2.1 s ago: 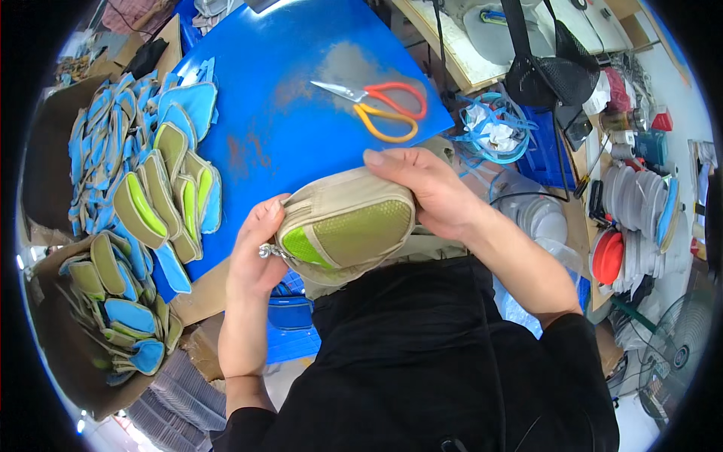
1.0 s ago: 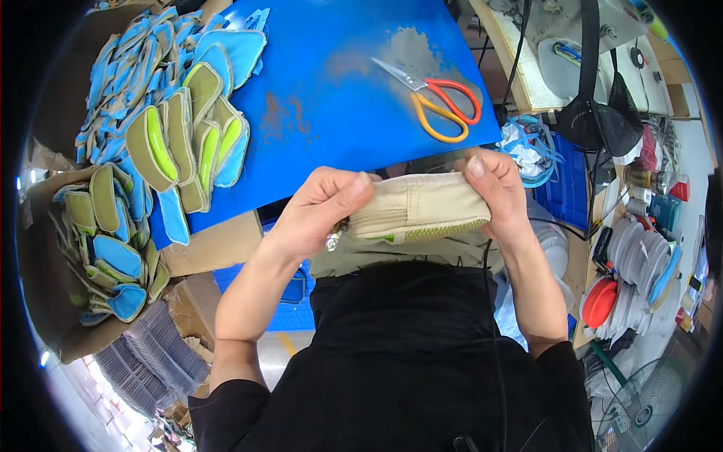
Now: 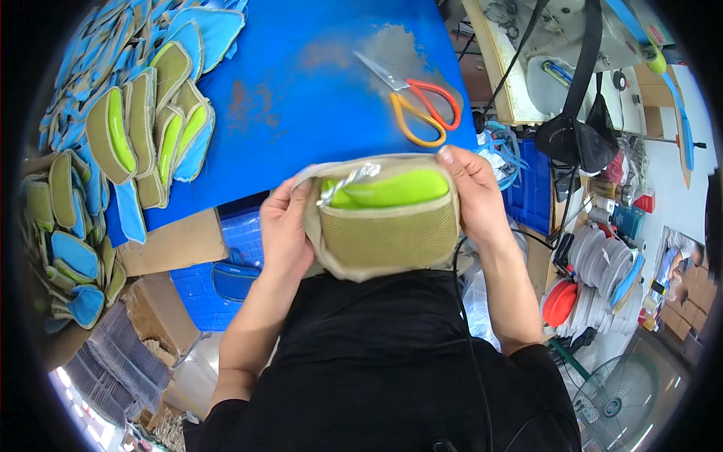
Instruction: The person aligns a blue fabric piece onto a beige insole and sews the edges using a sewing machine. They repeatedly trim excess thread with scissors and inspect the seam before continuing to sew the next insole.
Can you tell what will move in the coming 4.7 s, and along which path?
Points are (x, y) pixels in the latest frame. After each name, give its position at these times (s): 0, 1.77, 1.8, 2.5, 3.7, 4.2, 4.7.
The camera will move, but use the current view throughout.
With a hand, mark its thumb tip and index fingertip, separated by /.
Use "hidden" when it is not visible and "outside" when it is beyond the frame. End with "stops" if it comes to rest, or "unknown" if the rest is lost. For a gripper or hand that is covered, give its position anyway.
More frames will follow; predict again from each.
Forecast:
beige and green fabric pouch with blue lining: (382, 217) (332, 145) (333, 146) (328, 151) (316, 118) (314, 116) (292, 121)
left hand: (307, 183)/(317, 169) (247, 127)/(242, 139) (246, 130)/(241, 140) (230, 158)/(235, 145) (287, 156)/(302, 127) (293, 145)/(296, 116) (324, 140)/(321, 119)
right hand: (444, 151)/(424, 168) (408, 141)/(392, 124) (406, 142)/(391, 123) (409, 127)/(398, 112) (417, 135)/(408, 127) (402, 144)/(446, 113) (368, 187)/(384, 180)

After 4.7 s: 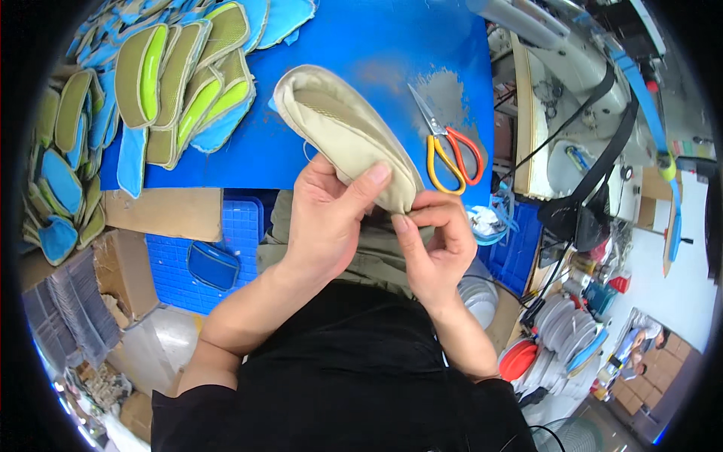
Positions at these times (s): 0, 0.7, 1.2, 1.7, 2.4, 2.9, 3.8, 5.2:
beige and green fabric pouch with blue lining: (348, 136) (360, 137) (361, 156) (347, 189) (365, 273) (375, 202) (367, 223) (375, 240)
left hand: (379, 168)/(379, 146) (384, 183)/(391, 163) (388, 185)/(395, 164) (368, 269)/(351, 257) (375, 255)/(395, 257) (382, 195)/(387, 173) (369, 155)/(368, 136) (383, 189)/(371, 181)
right hand: (396, 221)/(413, 219) (401, 231)/(416, 229) (397, 227)/(438, 199) (412, 235)/(416, 229) (416, 190)/(420, 219) (396, 221)/(406, 202) (382, 229)/(384, 210) (388, 221)/(393, 222)

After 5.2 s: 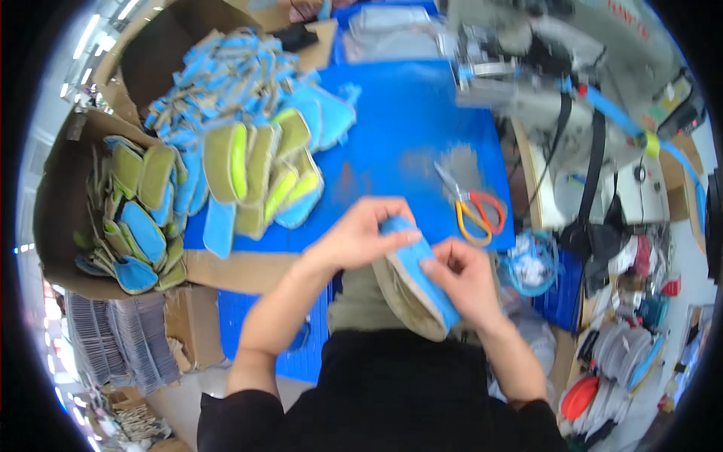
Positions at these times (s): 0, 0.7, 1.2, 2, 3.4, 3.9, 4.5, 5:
beige and green fabric pouch with blue lining: (416, 278) (420, 325) (419, 252) (422, 155) (430, 125) (438, 122) stops
metal swing-out tape guide: (488, 70) (488, 70) (488, 70) (486, 79) (521, 84) stops
left hand: (416, 240)/(409, 237) (423, 261)/(421, 266) (416, 171)/(418, 165) (421, 77)/(420, 85) (431, 58)/(437, 56) (449, 99)/(438, 92) (458, 97)/(449, 81) (460, 94)/(451, 81)
right hand: (424, 263)/(428, 265) (428, 305)/(433, 303) (447, 239)/(444, 231) (579, 57)/(569, 51) (439, 125)/(440, 122) (445, 126)/(447, 122) (450, 122)/(448, 116) (456, 116)/(452, 110)

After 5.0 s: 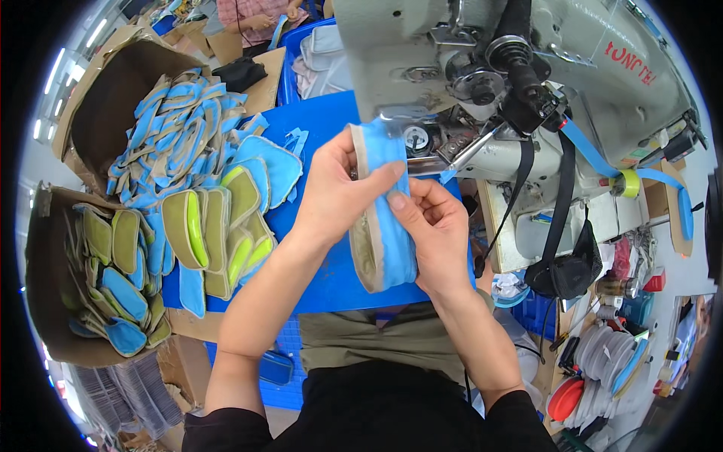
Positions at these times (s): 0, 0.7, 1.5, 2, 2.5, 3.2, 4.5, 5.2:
beige and green fabric pouch with blue lining: (382, 206) (381, 204) (381, 193) (382, 185) (379, 179) (377, 170) (311, 213) (305, 242)
scissors with red and yellow handles: (441, 261) (441, 261) (441, 261) (441, 261) (441, 261) (441, 261) (441, 261) (382, 284)
left hand: (400, 168)/(391, 148) (404, 164)/(392, 139) (404, 163)/(393, 134) (404, 165)/(392, 135) (402, 167)/(392, 139) (394, 156)/(383, 129) (298, 216)/(306, 209) (305, 240)/(310, 241)
right hand: (394, 198)/(392, 185) (398, 190)/(392, 175) (404, 185)/(393, 169) (404, 185)/(393, 168) (401, 186)/(392, 170) (390, 183)/(391, 164) (439, 287)/(442, 265) (379, 306)/(383, 261)

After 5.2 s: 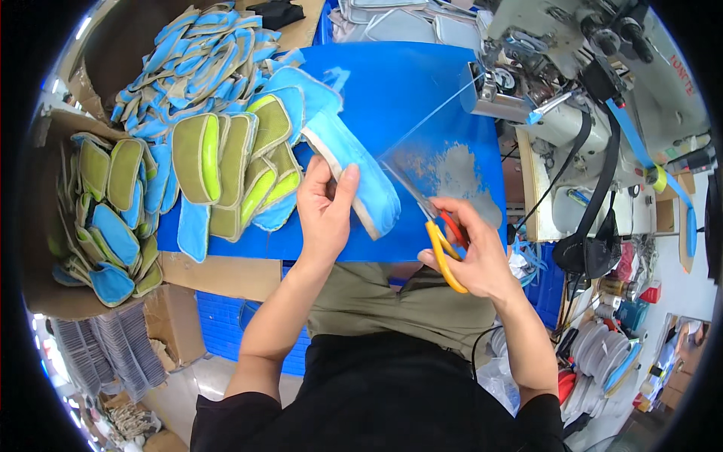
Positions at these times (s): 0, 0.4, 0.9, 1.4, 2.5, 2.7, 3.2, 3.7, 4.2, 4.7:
beige and green fabric pouch with blue lining: (352, 173) (351, 181) (395, 196) (425, 259) (424, 317) (422, 322) (426, 315) (427, 316) stops
scissors with red and yellow handles: (436, 228) (448, 218) (445, 203) stops
left hand: (355, 170)/(357, 172) (372, 206)/(372, 196) (422, 256)/(422, 243) (369, 229)/(382, 209) (399, 314)/(397, 321) (398, 310)/(417, 313) (400, 304)/(403, 311) (411, 309)/(421, 309) (423, 315)/(411, 318) (418, 324)/(430, 318)
right hand: (424, 255)/(436, 206) (445, 233)/(456, 205) (439, 258)/(449, 215) (457, 273)/(464, 250) (461, 288)/(464, 295) (454, 287)/(462, 304) (462, 279)/(469, 300) (459, 280)/(465, 298) (462, 280)/(467, 289) (460, 275)/(465, 291)

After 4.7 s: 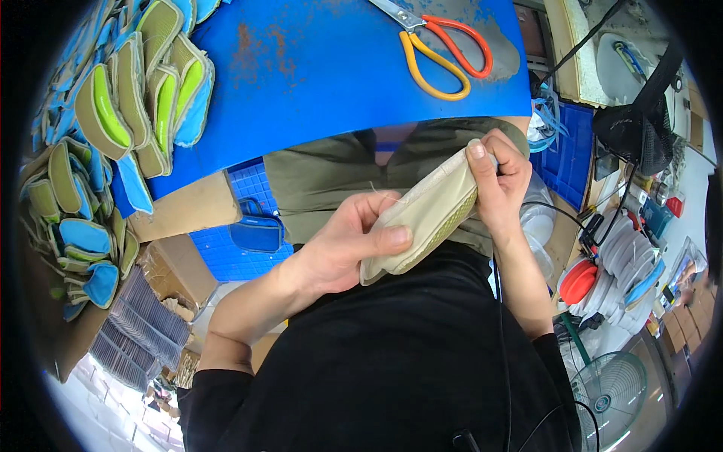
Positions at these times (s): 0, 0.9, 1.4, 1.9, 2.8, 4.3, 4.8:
beige and green fabric pouch with blue lining: (427, 215) (450, 211) (441, 212) (478, 238) (490, 256) hidden hidden
scissors with red and yellow handles: (427, 36) (427, 36) (427, 36) (427, 36) (427, 36) (426, 53) (430, 59)
left hand: (402, 236)/(426, 212) (407, 270)/(425, 223) (432, 227)/(432, 184) (449, 176)/(441, 191) (423, 207)/(447, 197) unknown
right hand: (466, 141)/(476, 165) (463, 139)/(478, 165) (439, 172)/(427, 156) (449, 147)/(416, 124) (438, 139)/(425, 124) (436, 80)/(453, 45) (433, 83)/(450, 38)

